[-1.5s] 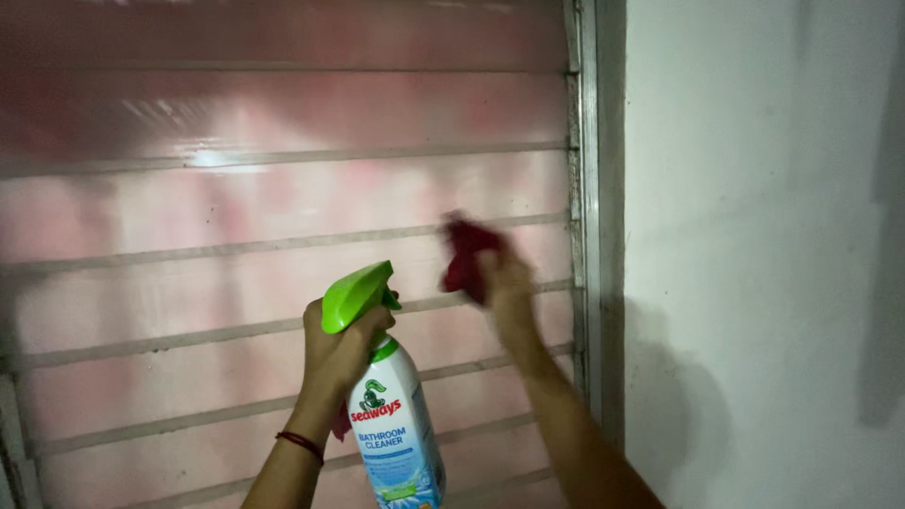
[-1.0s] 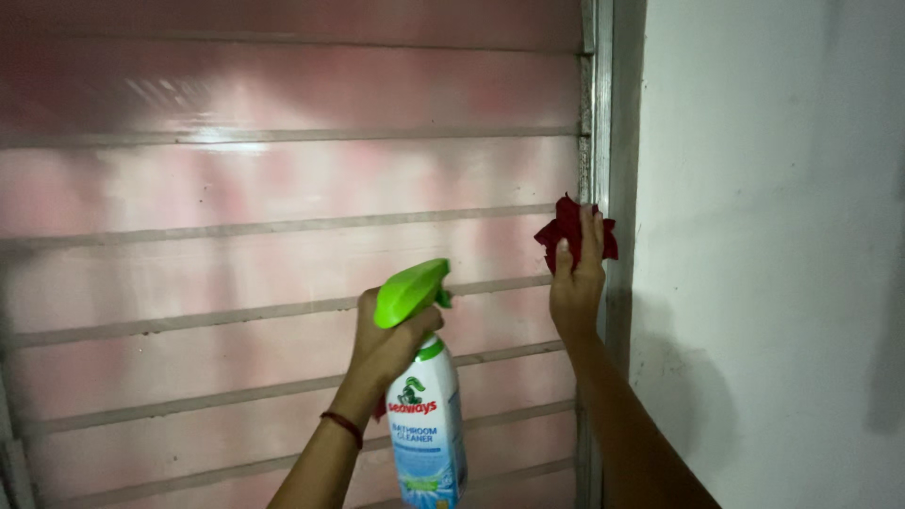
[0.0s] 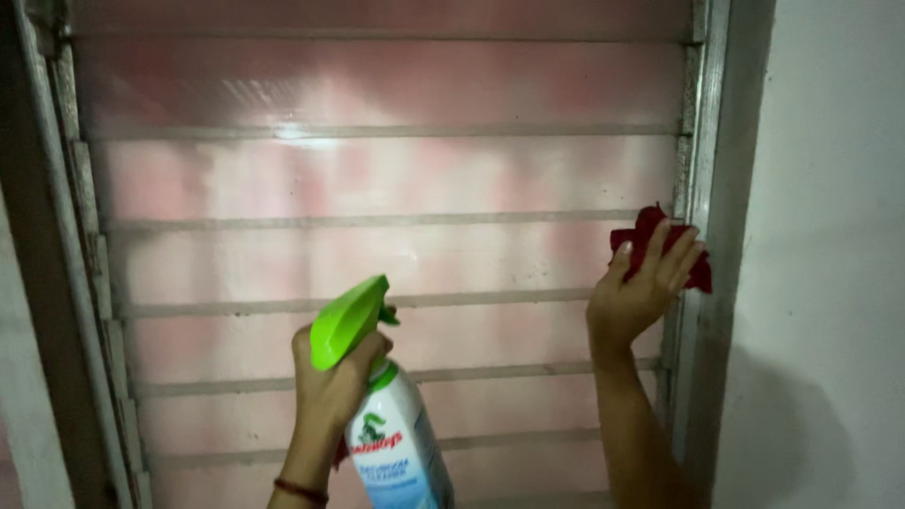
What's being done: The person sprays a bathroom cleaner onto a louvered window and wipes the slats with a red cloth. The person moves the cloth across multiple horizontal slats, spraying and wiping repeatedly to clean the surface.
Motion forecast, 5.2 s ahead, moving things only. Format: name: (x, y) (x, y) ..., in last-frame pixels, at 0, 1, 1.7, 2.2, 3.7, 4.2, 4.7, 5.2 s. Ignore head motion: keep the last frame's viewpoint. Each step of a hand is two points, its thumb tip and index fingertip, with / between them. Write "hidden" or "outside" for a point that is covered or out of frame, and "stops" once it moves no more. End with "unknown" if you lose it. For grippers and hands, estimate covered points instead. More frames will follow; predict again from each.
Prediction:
white spray bottle with green trigger: (382, 421) (279, 416) (156, 428) (110, 440) (385, 464) (493, 468) (554, 508) outside
dark red cloth: (656, 250) (479, 249) (291, 253) (166, 259) (544, 297) (626, 301) (649, 372) (596, 405)
left hand: (377, 345)/(385, 319) (283, 354)/(292, 327) (161, 355)/(175, 320) (107, 366)/(118, 338) (385, 387)/(395, 353) (490, 383)/(493, 351) (551, 430)/(552, 375) (539, 466)/(522, 362)
right hand: (628, 245)/(665, 219) (439, 238)/(489, 218) (243, 265)/(285, 224) (128, 295)/(129, 236) (565, 320)/(512, 308) (641, 329)/(597, 300) (651, 361)/(648, 330) (628, 387)/(588, 366)

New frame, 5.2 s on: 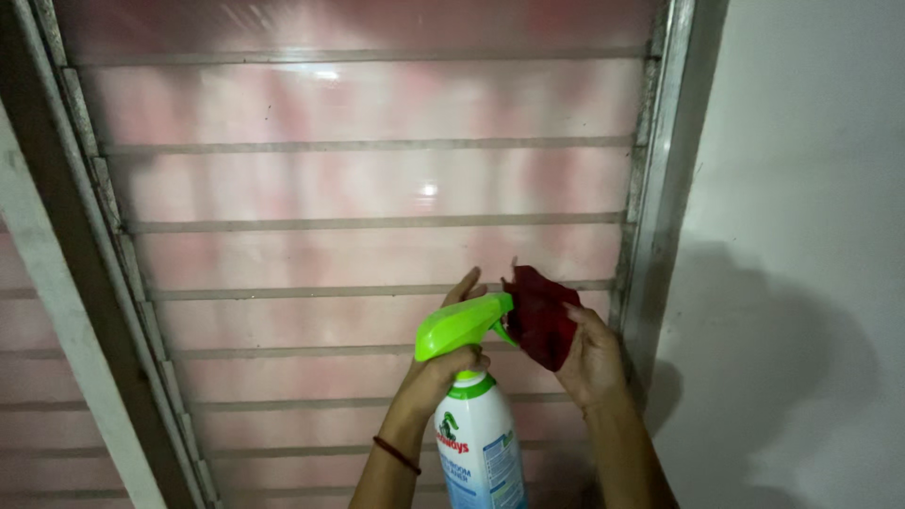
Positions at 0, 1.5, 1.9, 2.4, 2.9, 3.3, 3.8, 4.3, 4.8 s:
white spray bottle with green trigger: (472, 417) (447, 430) (437, 414) (393, 415) (379, 407) (367, 388) (325, 432) (377, 370) (341, 356)
dark red cloth: (540, 317) (524, 344) (508, 355) (515, 384) (529, 390) (462, 420) (483, 343) (475, 292) (475, 305)
left hand: (476, 362)/(472, 276) (465, 373)/(484, 327) (445, 346)/(465, 337) (401, 351)/(426, 332) (386, 344)/(398, 334) (377, 317)/(403, 297) (332, 377)/(371, 349) (369, 295)/(411, 271) (362, 275)/(371, 272)
right hand: (568, 301)/(539, 284) (535, 301)/(510, 304) (543, 326)/(528, 325) (566, 361)/(581, 350) (602, 321)/(612, 310) (579, 326)/(563, 306) (500, 305)/(473, 256) (501, 221)/(477, 163) (543, 233)/(555, 222)

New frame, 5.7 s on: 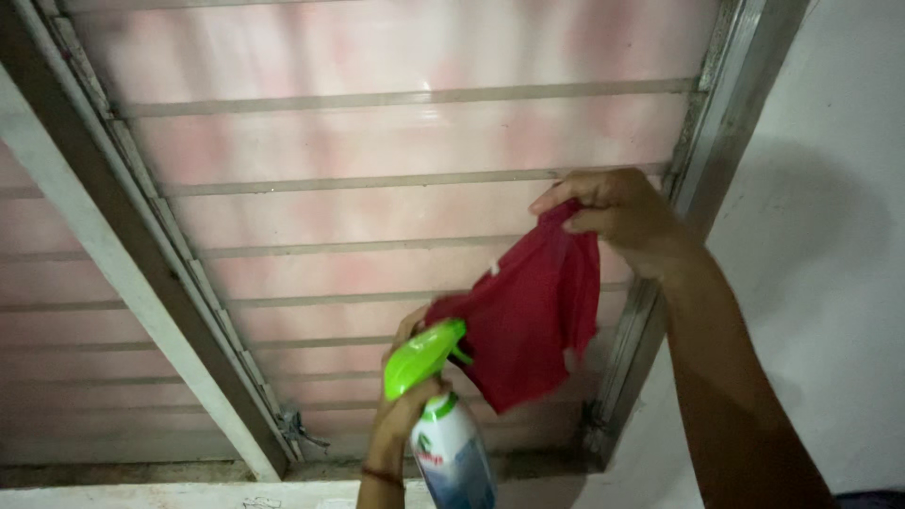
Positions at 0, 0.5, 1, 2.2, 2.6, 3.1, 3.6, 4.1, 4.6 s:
white spray bottle with green trigger: (444, 431) (470, 438) (495, 433) (354, 368) (466, 385) (482, 389) (451, 373) (458, 364) (464, 335)
dark red cloth: (530, 311) (533, 309) (552, 300) (507, 336) (604, 300) (590, 289) (582, 311) (537, 312) (541, 302)
left hand: (436, 386)/(435, 317) (481, 394)/(498, 323) (510, 401)/(526, 341) (372, 313)/(411, 268) (481, 344)/(514, 286) (502, 348)/(536, 293) (461, 320)/(474, 317) (479, 320)/(528, 265) (467, 282)/(489, 253)
right hand: (564, 227)/(538, 205) (556, 225)/(513, 216) (551, 208)/(545, 201) (616, 234)/(599, 224) (566, 206)/(559, 194) (575, 190)/(572, 183) (624, 201)/(631, 201) (545, 257)/(551, 195) (586, 266)/(565, 266)

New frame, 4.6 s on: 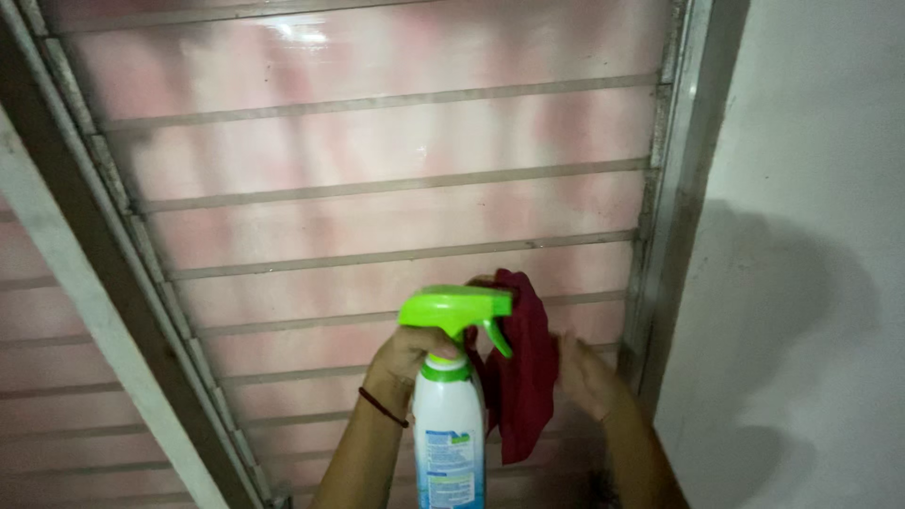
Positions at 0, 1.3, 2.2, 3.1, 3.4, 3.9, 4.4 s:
white spray bottle with green trigger: (448, 404) (483, 402) (498, 363) (504, 341) (474, 347) (393, 348) (408, 366)
dark red cloth: (522, 368) (565, 353) (639, 242) (610, 225) (623, 241) (619, 231) (614, 221)
left hand: (449, 350)/(470, 321) (480, 354)/(492, 326) (522, 316)/(533, 281) (512, 289)/(518, 256) (475, 293)/(475, 263) (375, 298)/(369, 280) (401, 327)/(402, 285)
right hand: (569, 328)/(551, 328) (582, 364)/(572, 357) (617, 248)/(670, 215) (591, 225)/(643, 195) (622, 233)/(640, 236) (588, 241)/(625, 216) (597, 206)/(654, 186)

